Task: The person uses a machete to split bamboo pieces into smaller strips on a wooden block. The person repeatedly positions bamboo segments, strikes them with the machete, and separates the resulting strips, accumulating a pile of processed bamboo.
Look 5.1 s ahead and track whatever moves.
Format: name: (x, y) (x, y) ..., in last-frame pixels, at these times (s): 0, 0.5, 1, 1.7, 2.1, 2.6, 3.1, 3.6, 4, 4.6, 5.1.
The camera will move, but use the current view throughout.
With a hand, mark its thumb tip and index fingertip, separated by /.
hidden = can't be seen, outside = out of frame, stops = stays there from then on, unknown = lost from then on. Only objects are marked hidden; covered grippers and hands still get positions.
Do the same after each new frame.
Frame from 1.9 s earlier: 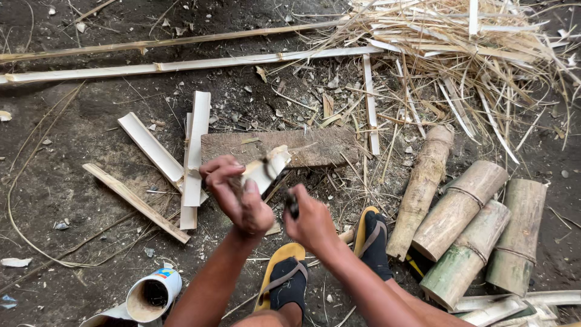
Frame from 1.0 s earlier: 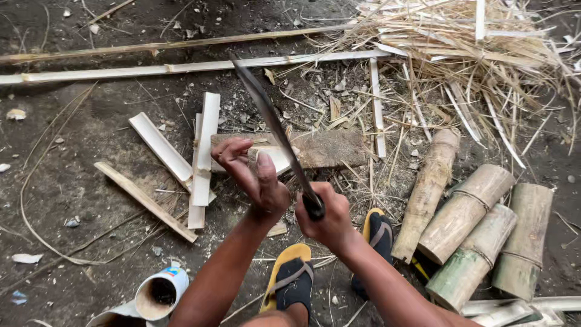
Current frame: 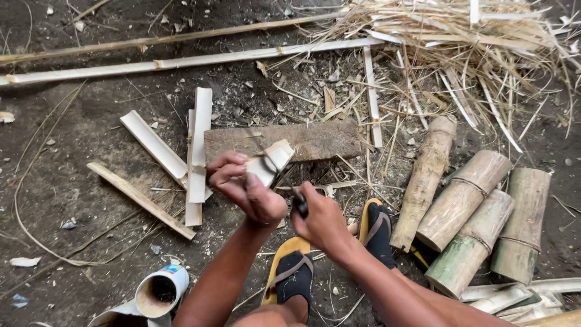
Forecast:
machete: (277, 171) (274, 148) (279, 148) (300, 142) (269, 123) (265, 134) (285, 148) (293, 143) (276, 188) (273, 157) (266, 174)
split bamboo piece with a middle node: (269, 163) (251, 159) (259, 165) (256, 146) (262, 162) (258, 162) (262, 157) (254, 159) (253, 170) (242, 164) (235, 170)
left hand: (252, 178)/(242, 169) (232, 167)/(221, 162) (242, 175)/(232, 171) (251, 156)/(246, 144) (264, 170)/(252, 162) (259, 169)/(249, 161) (262, 168)/(248, 160) (243, 164)/(236, 157) (244, 171)/(234, 176) (215, 164)/(212, 173) (196, 172)/(201, 179)
right hand: (293, 204)/(298, 190) (298, 195)/(304, 185) (297, 196)/(303, 182) (314, 196)/(320, 185) (291, 193)/(299, 186) (287, 191)/(295, 179) (300, 182)/(308, 171) (308, 181)/(315, 169) (300, 206)/(298, 184) (297, 195)/(297, 178) (294, 212)/(290, 190)

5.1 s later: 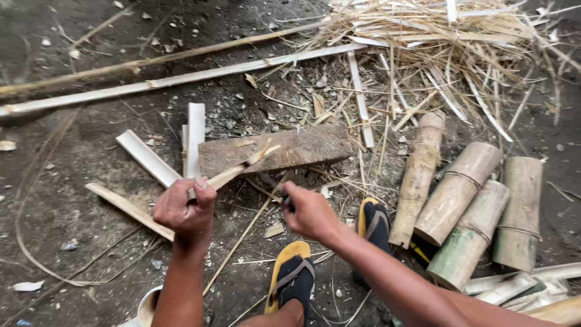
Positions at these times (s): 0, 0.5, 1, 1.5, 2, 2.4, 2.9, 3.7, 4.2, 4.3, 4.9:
machete: (263, 177) (260, 165) (266, 172) (283, 148) (291, 153) (299, 175) (284, 119) (268, 131) (265, 129) (277, 110) (288, 148)
split bamboo piece with a middle node: (231, 174) (233, 169) (237, 163) (239, 161) (243, 163) (248, 137) (251, 152) (249, 156) (242, 151) (248, 149) (243, 141)
left hand: (194, 177)/(199, 184) (204, 168)/(207, 178) (212, 158)/(215, 173) (200, 150)/(206, 164) (263, 163)/(230, 139) (240, 110)/(236, 97) (255, 160)/(235, 150) (264, 161)/(240, 150) (253, 157)/(233, 148) (257, 153)/(238, 143) (229, 135)/(214, 134)
right hand: (292, 213)/(287, 192) (298, 198)/(294, 181) (282, 208)/(280, 192) (299, 192)/(300, 175) (306, 203)/(312, 192) (302, 212)/(307, 204) (299, 202)/(307, 188) (289, 196)/(296, 186) (291, 201)/(298, 193) (290, 199)/(298, 193) (301, 187)/(308, 178)

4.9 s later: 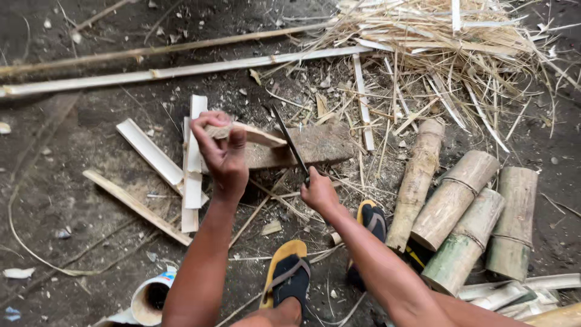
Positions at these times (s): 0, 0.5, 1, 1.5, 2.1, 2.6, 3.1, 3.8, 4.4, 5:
machete: (290, 144) (274, 137) (269, 144) (264, 143) (290, 145) (333, 149) (296, 157) (267, 160) (301, 158) (278, 168)
split bamboo piece with a middle node: (250, 134) (240, 135) (240, 134) (253, 140) (250, 130) (259, 116) (271, 148) (247, 143) (252, 148) (251, 147)
left hand: (236, 128)/(220, 127) (225, 131)/(211, 130) (228, 131)/(214, 128) (236, 138)/(221, 136) (228, 117)/(217, 116) (278, 127)/(275, 116) (251, 134)/(248, 131) (205, 140)/(210, 137) (214, 137)/(221, 133) (215, 146)/(221, 141)
right hand: (302, 183)/(310, 175) (290, 189)/(295, 179) (292, 195)/(297, 185) (290, 207)/(294, 197) (307, 190)/(313, 180) (331, 190)/(338, 185) (305, 206)/(310, 197) (281, 200)/(286, 184) (307, 189)/(314, 183) (295, 204)/(300, 193)

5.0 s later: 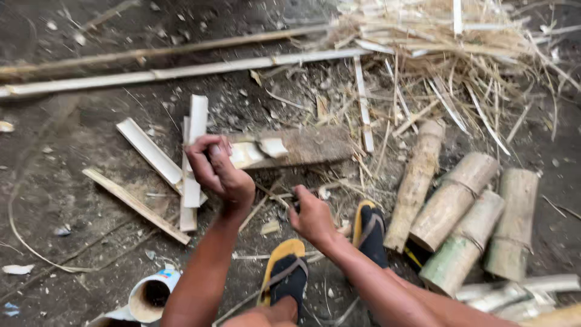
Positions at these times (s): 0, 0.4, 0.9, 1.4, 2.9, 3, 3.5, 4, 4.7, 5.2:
machete: (277, 173) (295, 157) (264, 163) (267, 148) (255, 169) (304, 173) (306, 159) (304, 159) (301, 165) (270, 128)
split bamboo piece with a middle node: (249, 152) (239, 145) (277, 169) (271, 173) (266, 169) (257, 173) (257, 168) (254, 165) (261, 158) (261, 148)
left hand: (213, 151)/(219, 146) (204, 128)/(200, 122) (265, 187)/(261, 179) (262, 183)/(257, 176) (239, 193)/(238, 180) (239, 195)/(240, 182) (221, 180)/(222, 173) (221, 165)/(222, 163) (226, 148)/(236, 136) (252, 149)/(241, 142)
right hand: (293, 208)/(299, 198) (306, 204)/(314, 195) (301, 217)/(306, 207) (294, 208)/(300, 197) (304, 215)/(304, 206) (308, 197)/(310, 186) (319, 186)/(324, 173) (315, 190)/(321, 179) (311, 206)/(318, 201) (284, 191)/(292, 182)

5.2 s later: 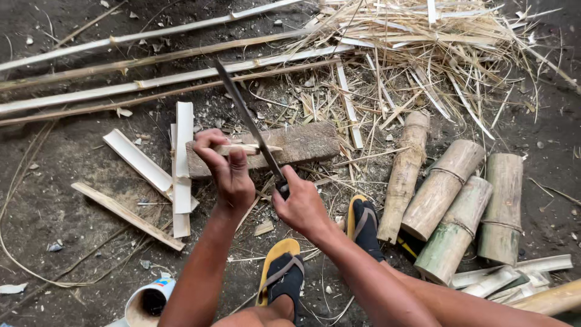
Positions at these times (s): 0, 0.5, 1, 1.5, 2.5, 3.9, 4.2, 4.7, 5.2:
machete: (254, 129) (256, 134) (263, 141) (231, 132) (248, 136) (249, 178) (230, 185) (259, 160) (287, 152)
split bamboo piece with a middle node: (245, 149) (228, 143) (219, 145) (228, 135) (223, 140) (88, 189) (123, 210) stops
pale split bamboo piece: (182, 157) (182, 157) (182, 157) (182, 157) (182, 157) (182, 157) (172, 154) (141, 125) (207, 127)
left hand: (236, 151)/(225, 144) (227, 136)/(217, 130) (227, 139)/(212, 136) (210, 128)/(201, 131) (224, 137)/(212, 135) (139, 203)/(110, 212) (181, 181)/(159, 181) (194, 179)/(188, 176) (234, 121)/(229, 115)
right hand: (272, 190)/(280, 182) (282, 188)/(289, 182) (283, 195)/(289, 188) (273, 197)/(275, 187) (280, 201)/(285, 194) (262, 216)/(268, 213) (250, 220)/(258, 216) (266, 202)/(272, 201) (288, 196)/(296, 191)

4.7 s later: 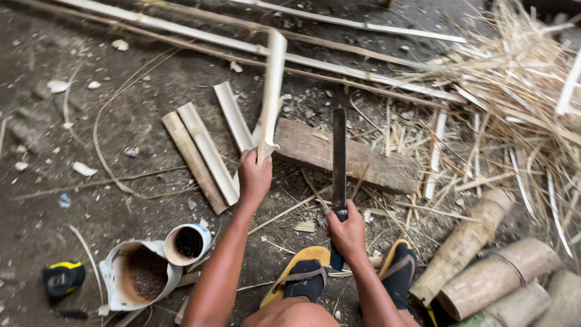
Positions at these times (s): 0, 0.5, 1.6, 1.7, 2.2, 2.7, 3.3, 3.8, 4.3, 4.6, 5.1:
machete: (339, 168) (367, 173) (351, 157) (373, 154) (353, 164) (350, 149) (339, 159) (323, 148) (348, 188) (348, 183) (339, 163)
pale split bamboo piece: (271, 95) (342, 124) (413, 168) (413, 174) (436, 181) (440, 180) (443, 181) (426, 170) (425, 171) (414, 176) (462, 189)
left hand: (271, 158)/(266, 153) (342, 125)/(336, 117) (348, 147)/(347, 138) (347, 149)/(345, 141) (336, 160)/(334, 150) (332, 176)/(328, 169) (333, 166)/(324, 159) (317, 151)/(311, 144) (324, 154)/(318, 147) (326, 159)/(321, 146) (336, 187)/(327, 178)
right hand: (327, 209)/(332, 211) (351, 214)/(358, 213) (342, 207)/(353, 205) (348, 216)/(357, 216) (347, 221)/(357, 213) (346, 223)/(357, 216) (338, 218)/(349, 206) (324, 217)/(332, 212) (333, 217)/(346, 207) (342, 221)/(350, 218) (347, 224)/(356, 218)

